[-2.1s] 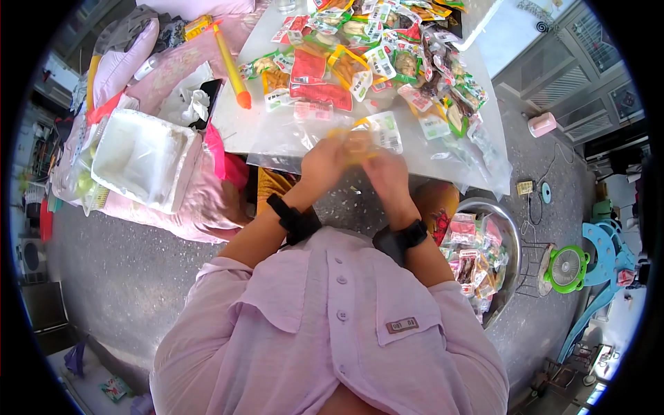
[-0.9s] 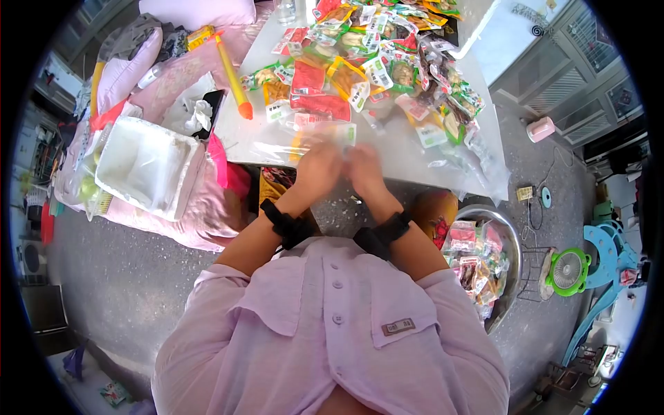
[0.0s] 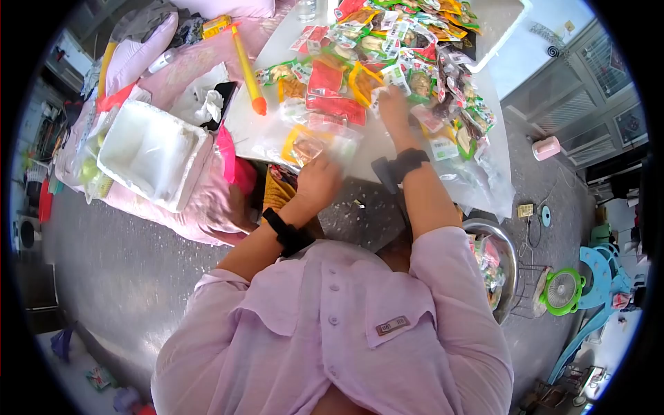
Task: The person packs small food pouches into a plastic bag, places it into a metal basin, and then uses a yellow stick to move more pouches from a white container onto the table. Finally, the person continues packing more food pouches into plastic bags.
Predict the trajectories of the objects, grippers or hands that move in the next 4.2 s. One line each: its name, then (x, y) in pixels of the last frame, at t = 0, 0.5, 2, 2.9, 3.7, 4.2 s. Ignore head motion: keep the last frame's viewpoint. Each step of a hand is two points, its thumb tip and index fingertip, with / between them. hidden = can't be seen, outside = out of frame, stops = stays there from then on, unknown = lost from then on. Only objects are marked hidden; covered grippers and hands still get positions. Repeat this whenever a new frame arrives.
yellow food pouch with white label: (314, 146) (314, 146) (315, 145) (309, 147) (292, 146) (284, 140)
yellow food pouch with white label: (368, 87) (366, 142) (388, 157) (371, 170) (337, 161) (329, 149)
left hand: (339, 174)/(336, 172) (336, 165)/(335, 163) (333, 164)/(330, 162) (332, 155)/(332, 153) (340, 169)/(340, 165) (337, 168)/(338, 163)
right hand: (384, 92)/(385, 90) (390, 167)/(387, 154) (409, 181)/(407, 179) (390, 176)/(383, 160) (357, 176)/(354, 177) (350, 161)/(345, 158)

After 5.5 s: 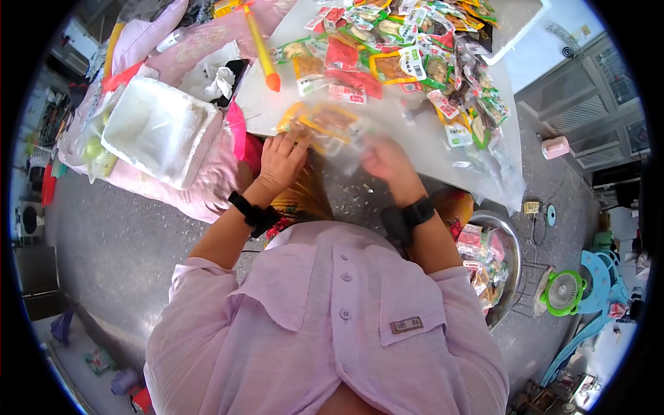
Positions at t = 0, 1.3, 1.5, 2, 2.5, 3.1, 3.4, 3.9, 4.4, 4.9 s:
clear plastic bag: (327, 131) (323, 144) (319, 145) (337, 134) (340, 137) (340, 136) (342, 138) (339, 136) (342, 136) (347, 119)
yellow food pouch with white label: (309, 124) (316, 137) (312, 141) (331, 129) (333, 132) (334, 132) (335, 133) (335, 131) (337, 129) (343, 118)
yellow food pouch with white label: (335, 124) (324, 137) (319, 138) (340, 125) (341, 128) (344, 128) (345, 129) (345, 129) (347, 128) (352, 116)
left hand: (301, 153)/(308, 139) (279, 145)/(277, 137) (276, 138)/(276, 133) (286, 141)/(280, 132) (292, 140)/(296, 122) (298, 139)/(299, 132) (302, 115)/(301, 108) (296, 126)/(295, 127) (304, 153)/(308, 133) (303, 122)/(304, 116)
right hand: (364, 135)/(364, 132) (347, 154)/(346, 157) (337, 161)/(339, 164) (360, 136)/(352, 139) (360, 158)/(354, 153) (363, 158)/(361, 161) (366, 159)/(362, 162) (368, 155)/(366, 147) (371, 175)/(382, 154) (387, 143)/(388, 139)

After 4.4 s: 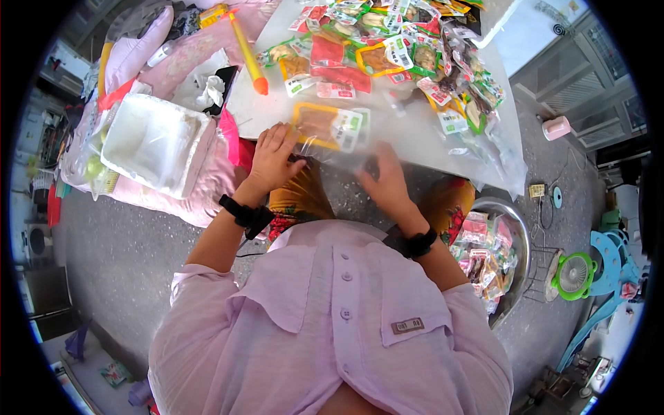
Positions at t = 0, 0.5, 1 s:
clear plastic bag: (331, 133) (334, 115) (353, 82)
yellow food pouch with white label: (326, 127) (330, 114) (344, 81)
yellow food pouch with white label: (335, 124) (339, 112) (352, 79)
left hand: (296, 153)/(297, 133) (291, 123)/(291, 117) (304, 72)/(300, 69)
right hand: (364, 170)/(373, 148) (377, 135)/(378, 131) (407, 87)/(408, 87)

